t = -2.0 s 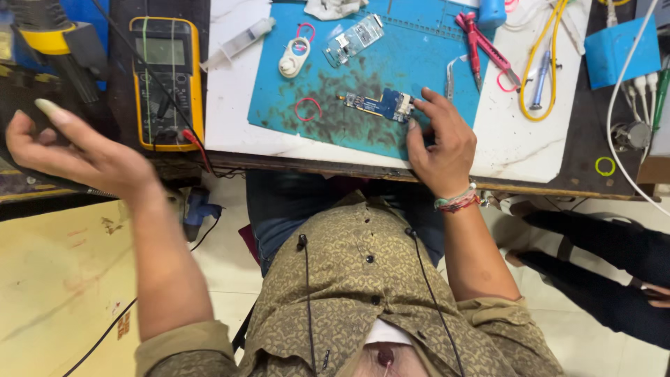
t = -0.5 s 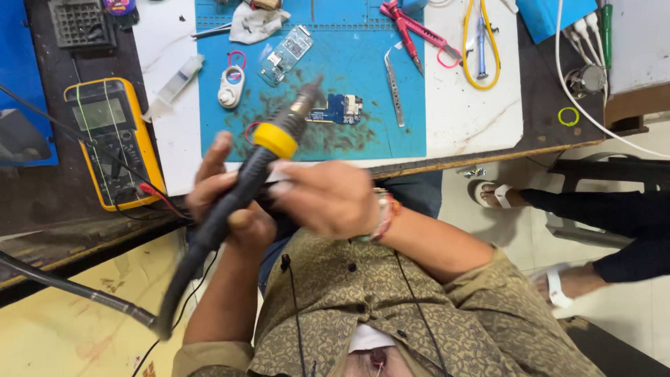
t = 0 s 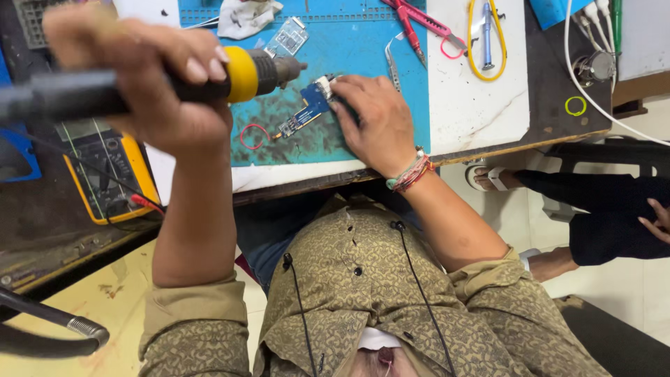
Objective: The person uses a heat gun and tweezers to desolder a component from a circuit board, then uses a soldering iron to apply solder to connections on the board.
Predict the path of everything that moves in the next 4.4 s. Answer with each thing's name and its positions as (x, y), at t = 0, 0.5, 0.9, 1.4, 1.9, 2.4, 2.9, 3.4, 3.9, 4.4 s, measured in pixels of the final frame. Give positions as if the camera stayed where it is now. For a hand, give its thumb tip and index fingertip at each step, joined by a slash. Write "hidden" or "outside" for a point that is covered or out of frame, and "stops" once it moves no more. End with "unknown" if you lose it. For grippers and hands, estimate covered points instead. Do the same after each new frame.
black and yellow heat gun: (178, 82) (277, 42) (226, 55) (235, 57) (266, 68) (262, 65) (254, 58) (260, 62) (239, 56) (238, 67)
blue circuit board: (312, 105) (297, 108) stops
curved metal tweezers: (393, 65) (388, 66) (371, 74) (350, 83) (386, 119) (375, 113) (369, 112) (368, 116) (374, 118) (369, 115)
left hand: (130, 49)/(125, 43) outside outside/(210, 20) outside/(221, 12) outside/(260, 16) outside/(243, 10) outside/(237, 4) outside/(240, 8) outside/(206, 3) outside/(209, 21)
right hand: (336, 106)/(337, 86) (389, 74)/(397, 70) (354, 100)/(361, 71) (327, 117)/(347, 69) (368, 115)/(373, 100) (358, 111)/(363, 98) (354, 112)/(361, 99) (356, 115)/(358, 103) (361, 117)/(365, 109) (356, 115)/(359, 106)

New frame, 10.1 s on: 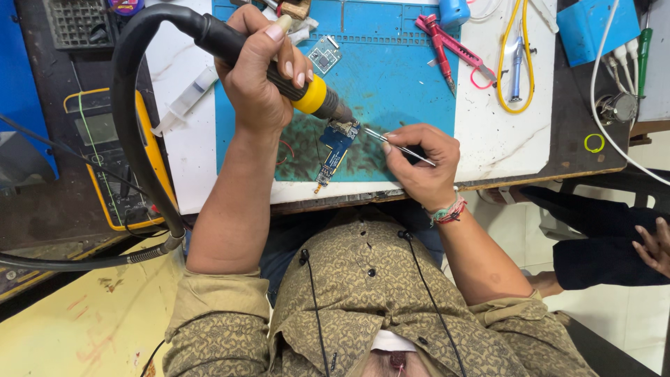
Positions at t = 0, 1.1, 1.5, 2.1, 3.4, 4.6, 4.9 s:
black and yellow heat gun: (283, 81) (284, 80) (284, 80) (285, 80) (288, 80) (279, 78) (222, 185)
curved metal tweezers: (400, 147) (398, 144) (397, 145) (398, 144) (400, 143) (416, 131) (418, 131)
left hand: (272, 31)/(269, 51) (275, 29)/(270, 49) (275, 29)/(272, 49) (277, 28)/(273, 49) (279, 28)/(274, 46) (258, 23)/(263, 42) (110, 202)/(177, 180)
right hand: (389, 145)/(392, 139) (387, 144)/(389, 138) (387, 143)/(389, 137) (388, 143)/(390, 137) (388, 142)/(391, 136) (404, 128)/(412, 121) (406, 129)/(414, 122)

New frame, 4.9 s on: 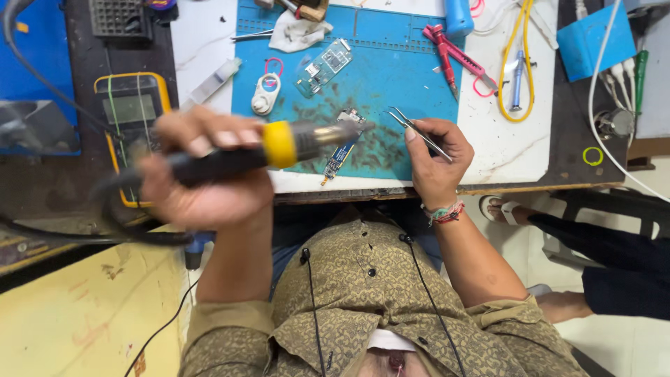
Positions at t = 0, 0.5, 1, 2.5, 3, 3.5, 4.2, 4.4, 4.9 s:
black and yellow heat gun: (236, 157) (19, 127) (73, 150) stops
curved metal tweezers: (422, 134) (422, 141) (424, 139) (452, 117) (453, 117) (459, 125) stops
dark grey soldering iron: hidden hidden hidden hidden hidden hidden (413, 149) (451, 174) (420, 168)
left hand: (134, 165)/(195, 153) outside/(50, 160) (96, 193)/(141, 170) unknown
right hand: (411, 132)/(419, 125) (411, 138)/(418, 131) (415, 135)/(419, 128) (446, 135)/(453, 128) (447, 135)/(454, 130) (447, 137)/(453, 132) (391, 183)/(406, 158) (422, 160)/(437, 146) (419, 169)/(424, 158)

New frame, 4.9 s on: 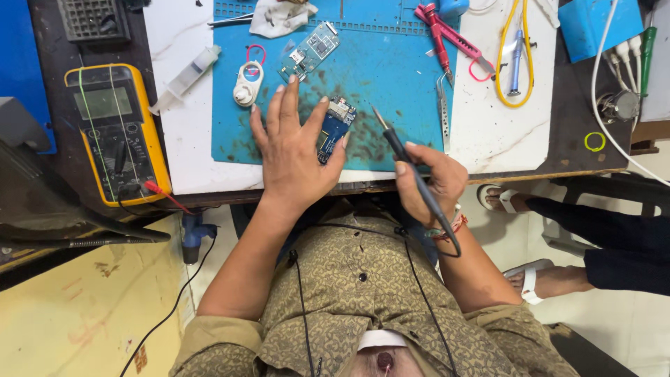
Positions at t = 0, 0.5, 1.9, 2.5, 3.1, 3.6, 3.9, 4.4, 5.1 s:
dark grey soldering iron: (404, 160) (394, 167) (389, 170) (392, 168) (390, 168) (390, 167) (398, 169) (389, 174) (398, 168)
left hand: (341, 144)/(324, 103) (336, 145)/(328, 126) (336, 147)/(329, 138) stops
right hand: (403, 162)/(408, 149) (386, 166)/(397, 161) (379, 165)/(388, 161) (382, 163)/(390, 161) (380, 162)/(389, 160) (381, 162)/(389, 158) (391, 161)/(401, 161) (380, 168)/(391, 167) (390, 162)/(399, 162)

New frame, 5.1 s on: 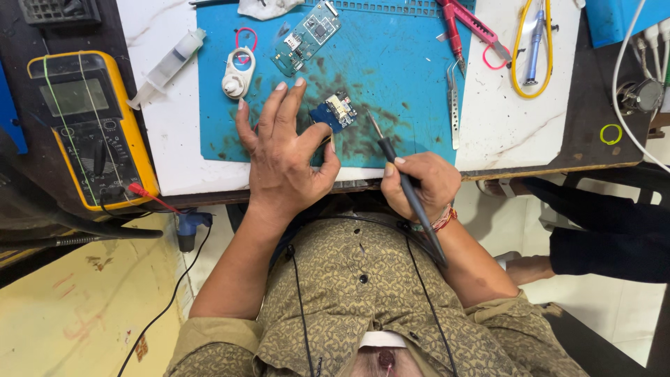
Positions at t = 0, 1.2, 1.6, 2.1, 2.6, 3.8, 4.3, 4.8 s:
right hand: (391, 162)/(400, 162) (386, 162)/(397, 159) (382, 161)/(394, 158) (382, 161)/(393, 158) (379, 161)/(389, 158) (378, 167)/(388, 166) (378, 168)/(386, 167) (380, 163)/(390, 162)

